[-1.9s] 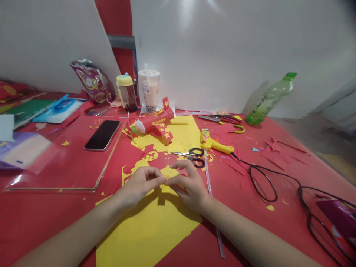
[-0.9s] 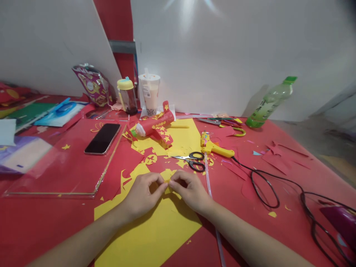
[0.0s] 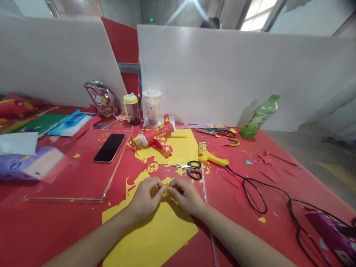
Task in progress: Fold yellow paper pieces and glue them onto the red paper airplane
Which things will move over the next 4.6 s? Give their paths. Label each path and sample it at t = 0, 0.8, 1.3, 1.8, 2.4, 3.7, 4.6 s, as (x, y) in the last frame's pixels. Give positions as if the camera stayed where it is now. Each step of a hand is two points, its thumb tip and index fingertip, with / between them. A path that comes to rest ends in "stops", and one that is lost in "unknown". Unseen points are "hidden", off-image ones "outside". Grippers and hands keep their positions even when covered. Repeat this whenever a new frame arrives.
small yellow paper piece: (166, 188) (167, 190) (166, 189) (165, 188) (164, 188) (167, 181) (168, 182)
left hand: (165, 186)/(162, 194) (166, 189)/(162, 202) (164, 184)/(162, 195) (126, 148)/(109, 135) (123, 144)/(108, 137) (170, 178)/(164, 185) (170, 188)/(161, 191)
right hand: (169, 187)/(171, 193) (169, 194)/(174, 204) (169, 189)/(174, 198) (170, 189)/(174, 199) (170, 190)/(172, 198) (173, 182)/(173, 184) (173, 186)/(170, 177)

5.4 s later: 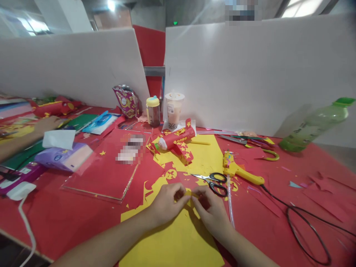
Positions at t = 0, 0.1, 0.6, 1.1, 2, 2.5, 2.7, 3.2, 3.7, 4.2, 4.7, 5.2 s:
left hand: (189, 196)/(185, 201) (188, 195)/(186, 198) (188, 194)/(185, 189) (186, 195)/(188, 196) (181, 191)/(187, 196) (181, 188)/(187, 192) (182, 189)/(187, 191) (183, 198)/(188, 201) (180, 191)/(185, 191) (182, 188)/(184, 186) (179, 191)/(186, 190) (185, 192)/(184, 194)
right hand: (194, 196)/(192, 196) (193, 196)/(192, 197) (193, 196)/(190, 189) (193, 194)/(193, 200) (201, 197)/(189, 194) (195, 197)/(191, 197) (195, 196)/(193, 199) (196, 195)/(191, 194) (196, 192)/(194, 192) (198, 196)/(191, 191) (198, 195)/(193, 193) (194, 197)/(193, 194)

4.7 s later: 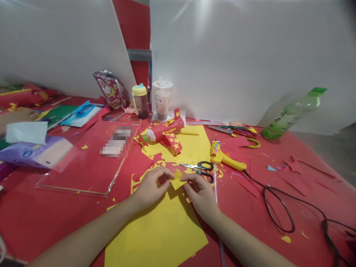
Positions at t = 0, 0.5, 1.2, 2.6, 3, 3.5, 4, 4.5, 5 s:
small yellow paper piece: (178, 179) (177, 179) (177, 182) (171, 180) (174, 186) (175, 177) (176, 181) stops
left hand: (167, 180)/(173, 180) (172, 181)/(171, 183) (174, 185)/(174, 186) (167, 177)/(168, 170) (170, 181)/(175, 176) (166, 180)/(173, 179) (170, 184)/(175, 186) stops
right hand: (185, 183)/(180, 181) (181, 185)/(180, 183) (179, 186)/(178, 188) (179, 186)/(172, 183) (185, 188)/(174, 183) (181, 183)/(179, 182) (180, 185)/(177, 187) stops

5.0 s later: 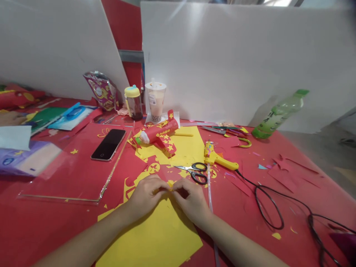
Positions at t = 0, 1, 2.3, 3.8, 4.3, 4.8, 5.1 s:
left hand: (166, 189)/(171, 191) (164, 186)/(167, 189) (165, 185)/(165, 184) (165, 186)/(164, 181) (170, 191)/(167, 183) (168, 188)/(167, 185) (167, 190)/(168, 191)

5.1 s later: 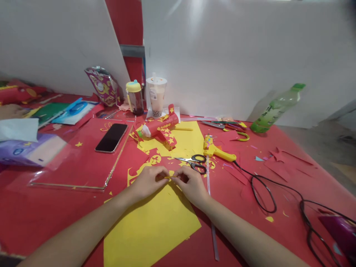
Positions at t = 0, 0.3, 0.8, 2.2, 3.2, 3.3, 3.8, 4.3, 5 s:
left hand: (168, 178)/(169, 179) (171, 178)/(170, 181) (170, 177)/(169, 182) (171, 176)/(170, 181) (172, 181)/(168, 189) (171, 179)/(168, 187) (171, 177)/(172, 175) (174, 177)/(170, 188) (172, 176)/(168, 186)
right hand: (173, 177)/(174, 180) (174, 177)/(174, 180) (175, 176)/(175, 180) (176, 175)/(175, 179) (176, 177)/(176, 184) (176, 176)/(177, 183) (179, 174)/(182, 183) (176, 175)/(174, 177) (173, 181)/(171, 179)

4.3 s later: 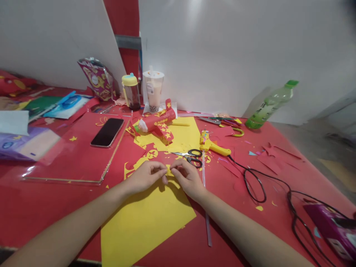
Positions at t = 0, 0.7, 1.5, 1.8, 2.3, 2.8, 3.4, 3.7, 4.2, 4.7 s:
small yellow paper piece: (169, 171) (166, 172) (163, 185) (163, 185) (164, 180) (167, 170) stops
left hand: (170, 170)/(166, 180) (168, 169)/(164, 178) (168, 181)/(162, 190) (169, 179)/(160, 190) (169, 177)/(163, 184) (169, 172)/(169, 176) (170, 171)/(169, 174) (169, 171)/(169, 175) stops
right hand: (173, 168)/(171, 170) (169, 174)/(168, 172) (163, 189)/(164, 190) (164, 186)/(163, 188) (164, 183)/(163, 186) (169, 172)/(168, 174) (170, 169)/(173, 170) (170, 171)/(170, 171) (171, 170)/(172, 173) (170, 170)/(173, 173)

